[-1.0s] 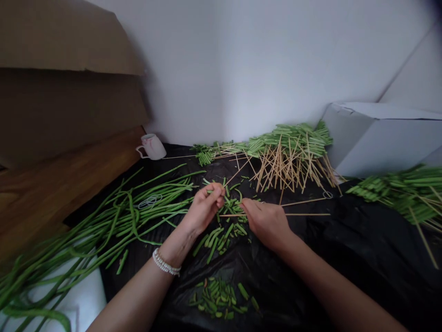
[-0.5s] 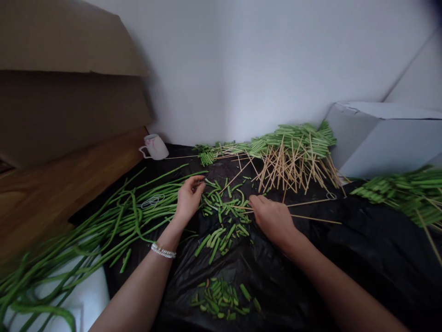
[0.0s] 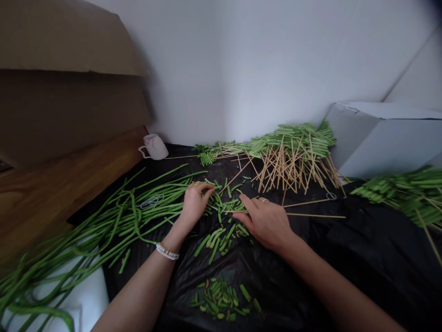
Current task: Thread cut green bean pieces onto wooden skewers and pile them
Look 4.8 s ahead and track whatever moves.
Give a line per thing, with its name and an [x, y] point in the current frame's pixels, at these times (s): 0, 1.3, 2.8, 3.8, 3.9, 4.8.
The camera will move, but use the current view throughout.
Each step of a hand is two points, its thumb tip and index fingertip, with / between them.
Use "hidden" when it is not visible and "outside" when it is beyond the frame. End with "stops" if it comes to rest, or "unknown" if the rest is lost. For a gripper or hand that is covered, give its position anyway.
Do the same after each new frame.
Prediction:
wooden skewer: [286, 214] [298, 221] [303, 233] [290, 226] [297, 230] [293, 222]
cut green bean piece: [213, 187] [226, 199] [231, 210] [232, 207] [233, 210] hidden
left hand: [215, 190]/[215, 191] [228, 195]/[230, 195] [234, 202]/[233, 203] [236, 202]/[235, 202] [237, 203]/[236, 203] [208, 188]/[210, 187]
right hand: [237, 214]/[241, 197] [255, 207]/[242, 196] [249, 210]/[245, 209] [248, 208]/[245, 211] [248, 210]/[245, 212] [256, 204]/[249, 200]

